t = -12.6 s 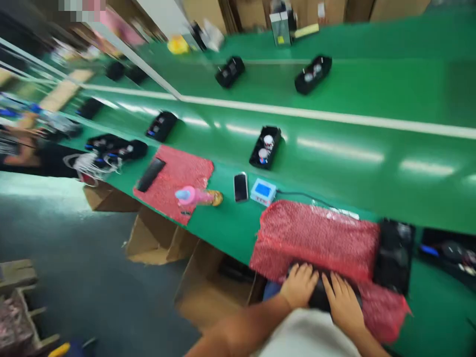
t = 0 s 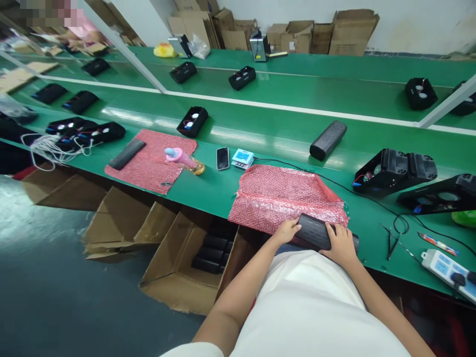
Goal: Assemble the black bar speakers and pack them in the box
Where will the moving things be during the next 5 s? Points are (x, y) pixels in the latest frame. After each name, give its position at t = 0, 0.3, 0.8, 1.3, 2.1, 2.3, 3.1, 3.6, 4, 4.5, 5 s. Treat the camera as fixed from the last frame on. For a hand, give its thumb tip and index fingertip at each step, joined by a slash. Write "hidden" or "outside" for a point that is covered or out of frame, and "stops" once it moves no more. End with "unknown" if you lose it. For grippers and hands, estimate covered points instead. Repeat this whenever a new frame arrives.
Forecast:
black bar speaker: (324, 235) (324, 237) (324, 229) (325, 227) (323, 229) (324, 228) (328, 228) stops
left hand: (300, 220)/(300, 218) (303, 226)/(302, 223) (311, 243)/(321, 218) (316, 237)/(321, 213) (313, 240)/(322, 217) (314, 241)/(322, 217) (317, 239)/(323, 216) stops
right hand: (322, 248)/(327, 224) (323, 249)/(326, 225) (323, 230)/(326, 218) (323, 225)/(325, 216) (320, 229)/(324, 216) (320, 229)/(323, 216) (323, 227)/(324, 216) (349, 220)/(352, 217) (386, 246)/(391, 251) (396, 254)/(400, 253) (392, 251)/(398, 250)

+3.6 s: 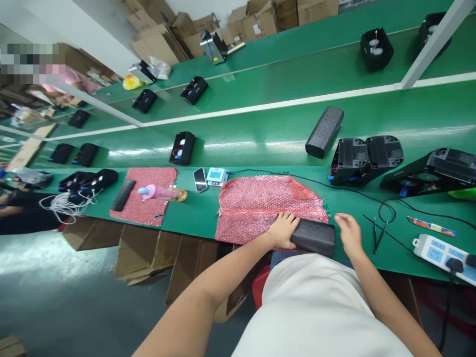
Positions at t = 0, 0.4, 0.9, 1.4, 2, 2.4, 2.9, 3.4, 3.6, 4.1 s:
black bar speaker: (306, 234) (307, 233) (306, 236) (306, 236) (304, 233) (305, 231) (309, 232) (300, 237) (296, 244) (225, 217)
black tweezers: (378, 236) (379, 232) (380, 241) (378, 241) (379, 246) (392, 240) (389, 246) (389, 246) hidden hidden
left hand: (295, 248)/(301, 221) (295, 244)/(299, 220) (295, 248)/(299, 224) (296, 246)/(299, 223) (295, 246)/(300, 221) (296, 242)/(301, 218) (297, 242)/(304, 216) (295, 251)/(304, 224) (292, 255)/(297, 231) (224, 225)/(218, 215)
right hand: (328, 221)/(332, 216) (374, 239)/(381, 243) (383, 248)/(388, 245) (378, 246)/(385, 244) (384, 255)/(389, 253) (380, 247)/(389, 242) (316, 243)/(321, 222) (318, 251)/(310, 224) (315, 251)/(296, 228) (236, 209)/(221, 213)

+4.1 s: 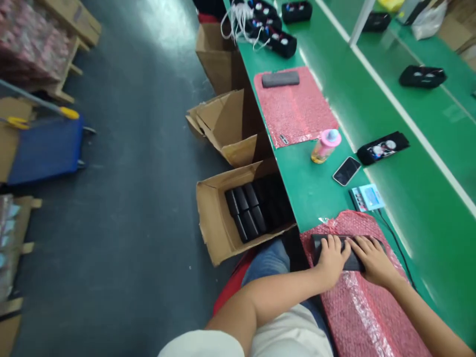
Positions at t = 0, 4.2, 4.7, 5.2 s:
black speaker cover: hidden hidden (386, 341) (370, 312)
black speaker cover: hidden hidden (394, 356) outside

